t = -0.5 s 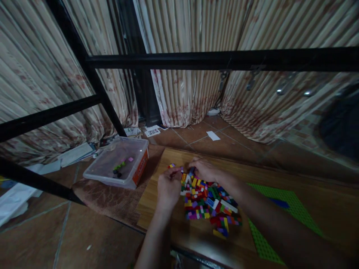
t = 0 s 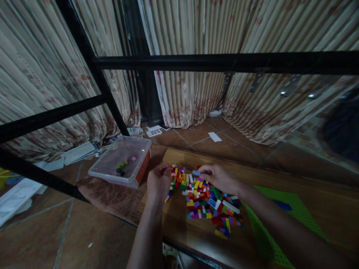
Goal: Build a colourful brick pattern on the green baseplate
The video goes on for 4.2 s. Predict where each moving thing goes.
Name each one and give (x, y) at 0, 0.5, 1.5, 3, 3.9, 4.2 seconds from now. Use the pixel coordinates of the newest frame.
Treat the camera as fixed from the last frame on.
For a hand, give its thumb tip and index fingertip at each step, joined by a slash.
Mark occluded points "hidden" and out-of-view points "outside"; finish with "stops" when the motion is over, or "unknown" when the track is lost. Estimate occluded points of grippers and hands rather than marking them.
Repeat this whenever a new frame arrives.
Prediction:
pile of colourful bricks: (203, 197) (191, 202) (185, 202) (206, 200) (209, 203) (207, 208)
left hand: (170, 168)/(172, 166) (164, 181)/(168, 181) (189, 172)/(190, 179) (190, 185)/(194, 185) (186, 177)/(189, 178) (166, 174)/(166, 174)
right hand: (200, 176)/(197, 178) (195, 186)/(193, 189) (190, 181)/(189, 170) (211, 167)/(207, 169) (205, 175)/(202, 172) (204, 175)/(200, 172)

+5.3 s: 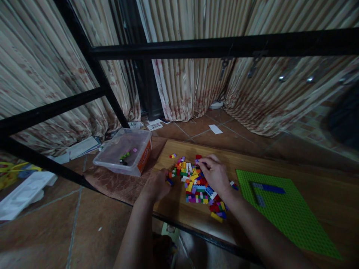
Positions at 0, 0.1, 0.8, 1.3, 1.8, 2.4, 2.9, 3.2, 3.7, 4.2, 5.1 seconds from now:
blue brick: (198, 162) (198, 162) (211, 167) (204, 170) (209, 170) (209, 171) (209, 172) (209, 173) hidden hidden hidden
left hand: (169, 187)/(172, 180) (170, 184)/(174, 178) (193, 174)/(193, 158) (200, 170)/(202, 162) (205, 169)/(205, 164) (205, 168)/(206, 164) (207, 171)/(209, 166) (206, 169)/(208, 165) (190, 173)/(197, 170) (179, 171)/(185, 168) (184, 172)/(190, 172)
right hand: (200, 162)/(197, 163) (200, 162)/(198, 164) (210, 164)/(208, 165) (201, 159)/(202, 167) (208, 159)/(209, 168) (206, 159)/(204, 167) (206, 160)/(208, 169) (205, 159)/(208, 168) (199, 161)/(200, 170) (206, 164)/(205, 169) (206, 186)/(202, 187)

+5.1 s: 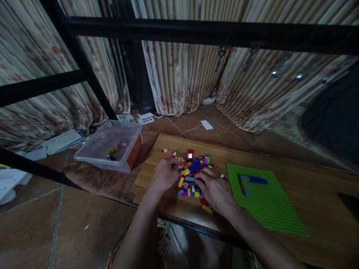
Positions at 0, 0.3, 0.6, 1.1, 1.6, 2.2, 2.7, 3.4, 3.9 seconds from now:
pile of colourful bricks: (191, 176) (192, 177) (193, 176) (192, 175) (190, 173) (188, 167) (195, 165) (193, 169) (196, 173)
left hand: (176, 166)/(182, 166) (182, 168)/(185, 168) (181, 167)/(185, 168) (181, 168)/(184, 168) (182, 167)/(184, 168) (180, 166)/(184, 168) (188, 155)/(192, 163) (190, 156)/(197, 165) (191, 158)/(197, 166)
right hand: (198, 180)/(194, 181) (202, 184)/(198, 182) (198, 196)/(195, 189) (197, 195)/(194, 187) (190, 195)/(186, 182) (187, 186)/(189, 186) (201, 164)/(194, 173) (197, 155)/(193, 164) (201, 157)/(196, 163)

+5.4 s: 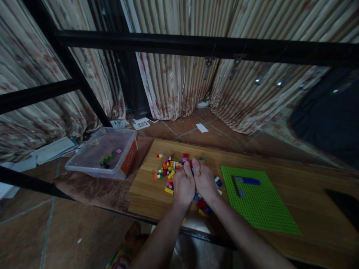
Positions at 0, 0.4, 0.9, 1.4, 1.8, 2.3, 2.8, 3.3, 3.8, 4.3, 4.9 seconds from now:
yellow brick: hidden hidden hidden hidden hidden hidden (205, 173) (271, 182) (251, 193) (243, 197) (241, 198)
left hand: (187, 162)/(195, 172) (187, 164)/(185, 173) (182, 164)/(177, 171) (162, 159)/(164, 156) (166, 158)/(169, 156) (174, 154)/(175, 154) (176, 150)/(175, 151) (237, 176)/(237, 170) (238, 188)/(243, 176) (239, 199)/(246, 182) (241, 193)/(243, 179)
right hand: (195, 158)/(189, 167) (193, 166)/(195, 168) (204, 170)/(201, 170) (170, 226)/(166, 232) (182, 179)/(176, 179) (179, 170)/(175, 171) (212, 172)/(204, 171) (283, 183)/(274, 183) (261, 193)/(254, 193) (253, 197)/(247, 199) (251, 197)/(249, 200)

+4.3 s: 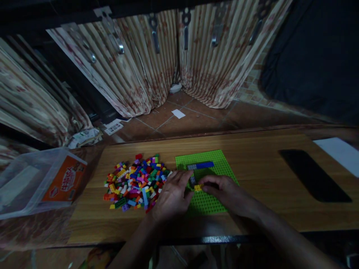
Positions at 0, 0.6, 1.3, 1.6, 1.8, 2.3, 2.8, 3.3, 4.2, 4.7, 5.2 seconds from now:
pile of colourful bricks: (136, 185) (136, 185) (136, 185) (136, 185) (136, 185) (148, 189) (143, 189) (144, 190) (140, 190) stops
left hand: (190, 192)/(194, 173) (190, 187)/(192, 170) (190, 184)/(188, 167) (190, 184)/(189, 168) (191, 184)/(189, 167) (128, 169)/(137, 163) (117, 181)/(125, 168) (130, 177)/(140, 168) (122, 185)/(127, 177) (125, 181)/(129, 181) (126, 180)/(127, 179)
right hand: (202, 188)/(199, 190) (201, 187)/(200, 190) (201, 186)/(200, 191) (201, 186)/(200, 191) (199, 186)/(199, 189) (207, 169)/(206, 171) (198, 178)/(198, 177) (197, 180)/(198, 180) (197, 181)/(197, 179) (205, 170)/(203, 170) (218, 162)/(215, 164)

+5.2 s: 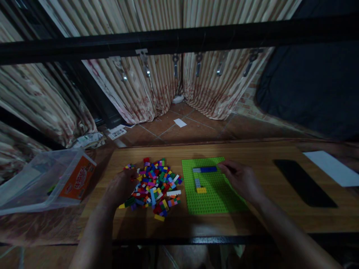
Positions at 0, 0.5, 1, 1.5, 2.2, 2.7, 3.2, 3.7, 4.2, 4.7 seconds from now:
yellow brick: hidden hidden hidden hidden hidden hidden (167, 171) (204, 180) (212, 189) (210, 189)
left hand: (135, 181)/(136, 180) (134, 181)/(136, 178) (137, 185)/(136, 188) (134, 183)/(136, 182) (132, 181)/(136, 176) (136, 179)/(137, 180) (165, 172)/(166, 173) (200, 182)/(202, 184) (198, 192)/(203, 184) (198, 192)/(205, 186)
right hand: (221, 166)/(217, 168) (227, 162)/(223, 163) (223, 166)/(222, 167) (223, 166)/(221, 166) (223, 167)/(220, 168) (220, 168)/(218, 169) (210, 172)/(205, 171) (208, 186)/(203, 177) (212, 196)/(217, 189) (213, 192)/(210, 192)

